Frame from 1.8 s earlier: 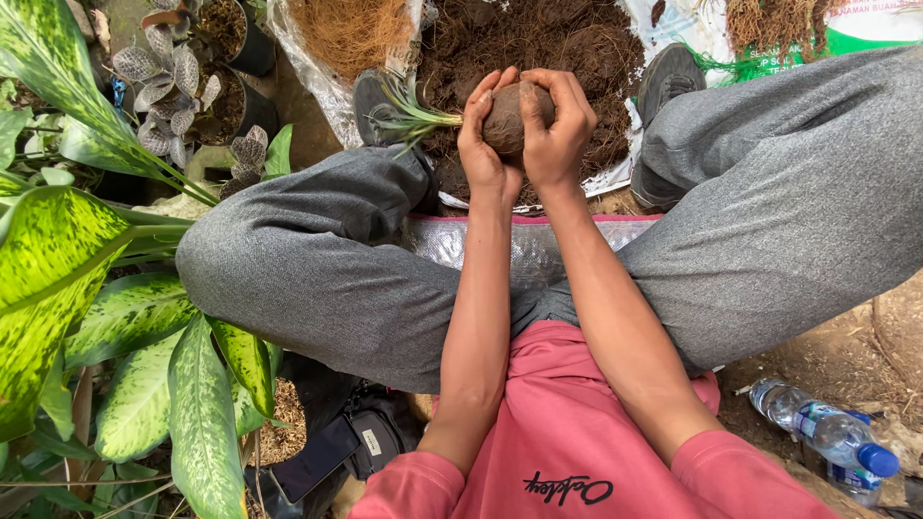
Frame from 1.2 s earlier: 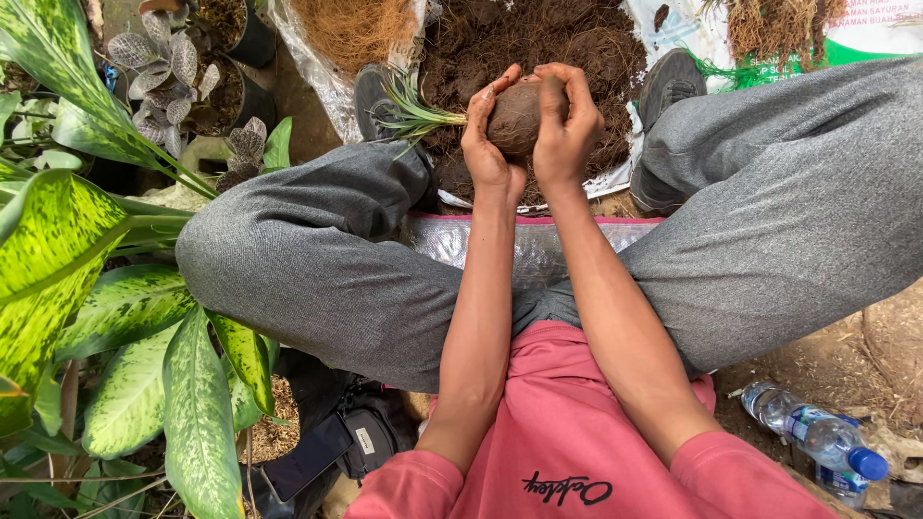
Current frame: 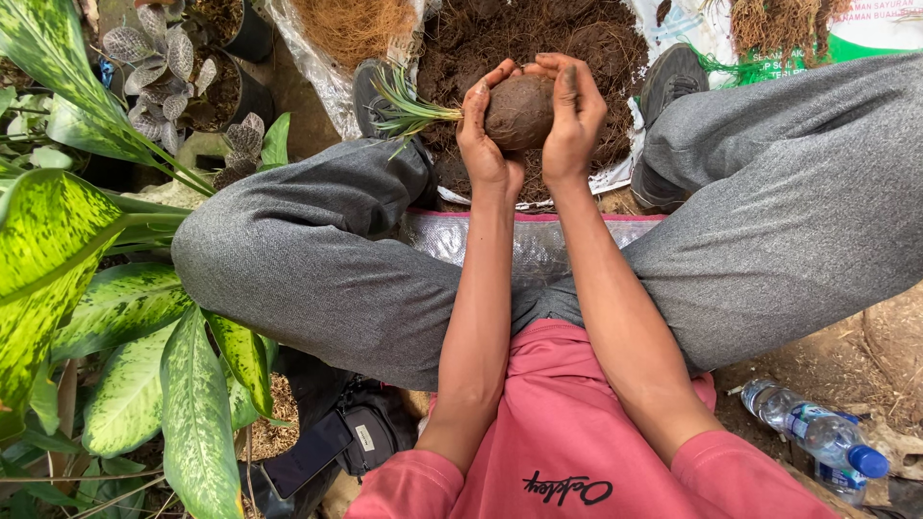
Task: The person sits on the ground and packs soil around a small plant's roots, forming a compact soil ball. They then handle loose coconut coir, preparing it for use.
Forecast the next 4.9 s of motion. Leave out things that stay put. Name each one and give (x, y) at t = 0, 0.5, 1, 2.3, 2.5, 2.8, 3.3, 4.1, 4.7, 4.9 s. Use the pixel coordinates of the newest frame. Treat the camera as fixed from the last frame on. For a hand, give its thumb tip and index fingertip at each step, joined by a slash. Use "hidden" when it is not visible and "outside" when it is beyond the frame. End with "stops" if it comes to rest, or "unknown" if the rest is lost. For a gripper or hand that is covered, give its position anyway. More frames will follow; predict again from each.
left hand: (479, 90)/(495, 71) (470, 92)/(483, 75) (473, 92)/(486, 80) (492, 90)/(494, 67) (496, 90)/(501, 73) (496, 91)/(502, 76) (492, 89)/(495, 75) (482, 93)/(488, 78) (474, 92)/(482, 80) (470, 96)/(478, 81)
right hand: (569, 69)/(541, 63) (578, 69)/(533, 68) (512, 102)/(528, 75) (516, 84)/(529, 76) (528, 79)/(527, 78) (533, 79)/(532, 79) (542, 75)/(529, 79) (541, 75)/(523, 79) (545, 79)/(520, 81) (552, 79)/(517, 79)

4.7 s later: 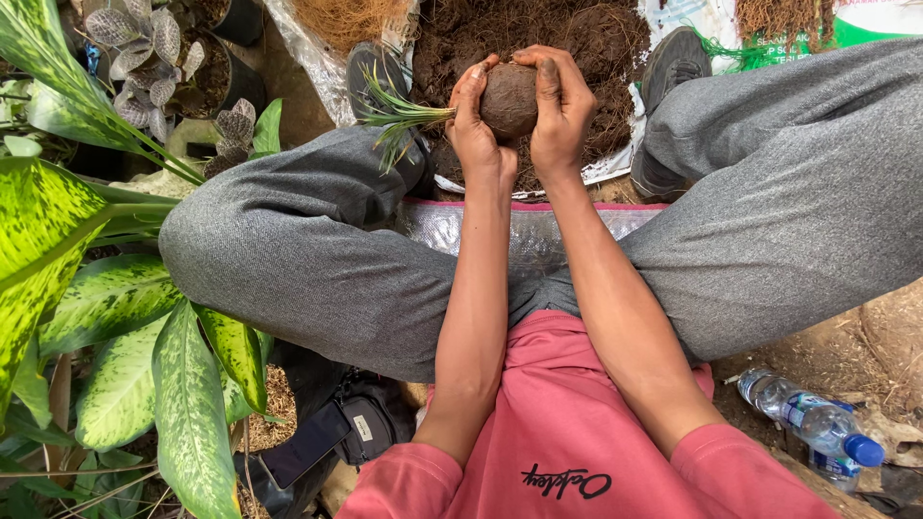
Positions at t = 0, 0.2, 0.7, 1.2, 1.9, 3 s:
left hand: (473, 77)/(480, 64) (468, 80)/(477, 65) (462, 83)/(473, 65) (437, 90)/(477, 71) (463, 75)/(490, 62) (442, 82)/(481, 78)
right hand: (547, 62)/(520, 64) (554, 62)/(518, 62) (516, 74)/(514, 65) (496, 88)/(514, 47) (481, 94)/(519, 61) (500, 86)/(515, 72)

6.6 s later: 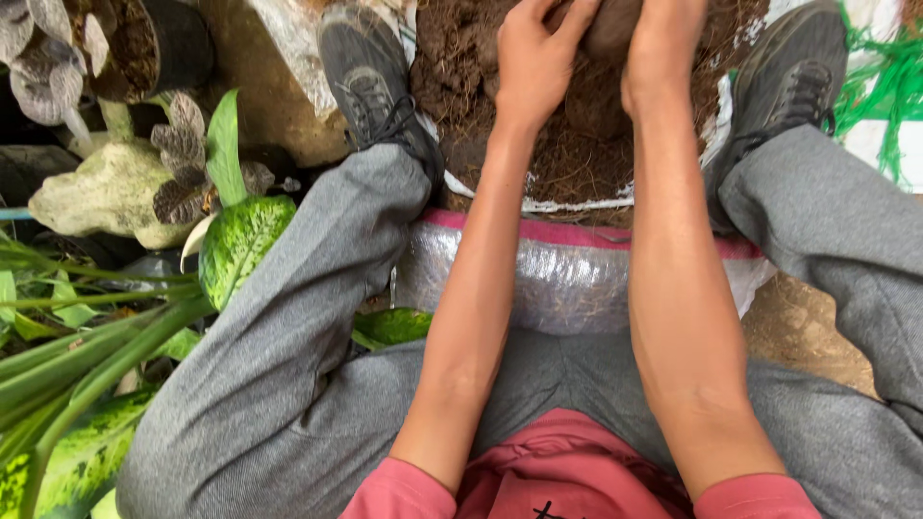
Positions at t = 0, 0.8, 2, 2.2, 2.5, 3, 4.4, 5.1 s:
soil ball with small green plant: (611, 24) (574, 3) (712, 88) stops
clump of brown coconut coir: hidden hidden (526, 5) (519, 17) (526, 22) (529, 32) outside (530, 11)
left hand: (592, 1)/outside (574, 60)/outside (500, 46)/(489, 41) (476, 49)/(461, 38) (494, 40)/(450, 32) (499, 54)/(484, 52) (553, 109)/(554, 91) (510, 32)/(507, 30)

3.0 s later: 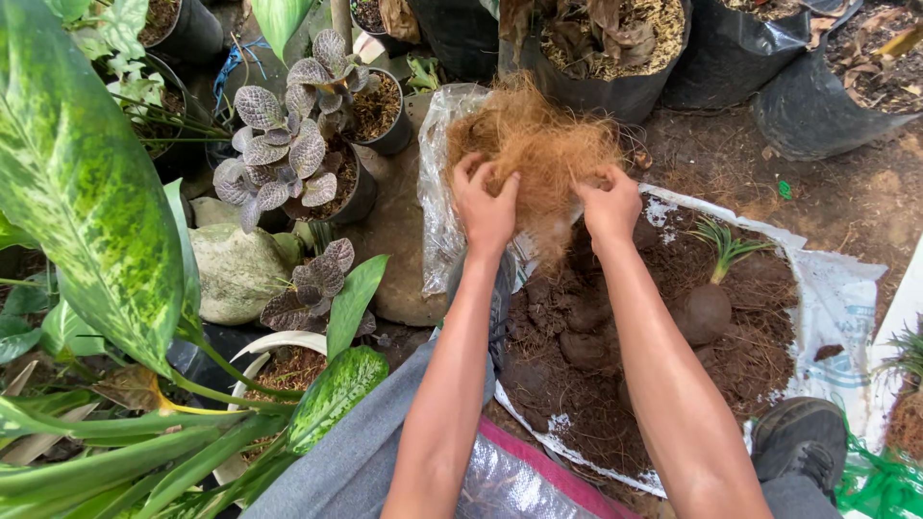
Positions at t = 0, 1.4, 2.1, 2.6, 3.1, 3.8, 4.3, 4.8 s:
clump of brown coconut coir: (548, 156) (582, 121) (550, 140) (542, 148) (537, 142) (535, 128) (562, 120) (534, 133)
left hand: (517, 180)/(501, 172) (566, 233)/(567, 203) (530, 165)/(526, 153) (467, 149)/(499, 156) (513, 154)/(499, 140) (515, 155)/(497, 140) (542, 180)/(537, 157) (527, 165)/(530, 156)
right hand: (577, 188)/(598, 172) (607, 165)/(612, 152) (564, 173)/(578, 150) (569, 180)/(575, 147) (563, 157)/(578, 122) (533, 165)/(538, 148) (549, 159)/(554, 145) (531, 176)/(532, 159)

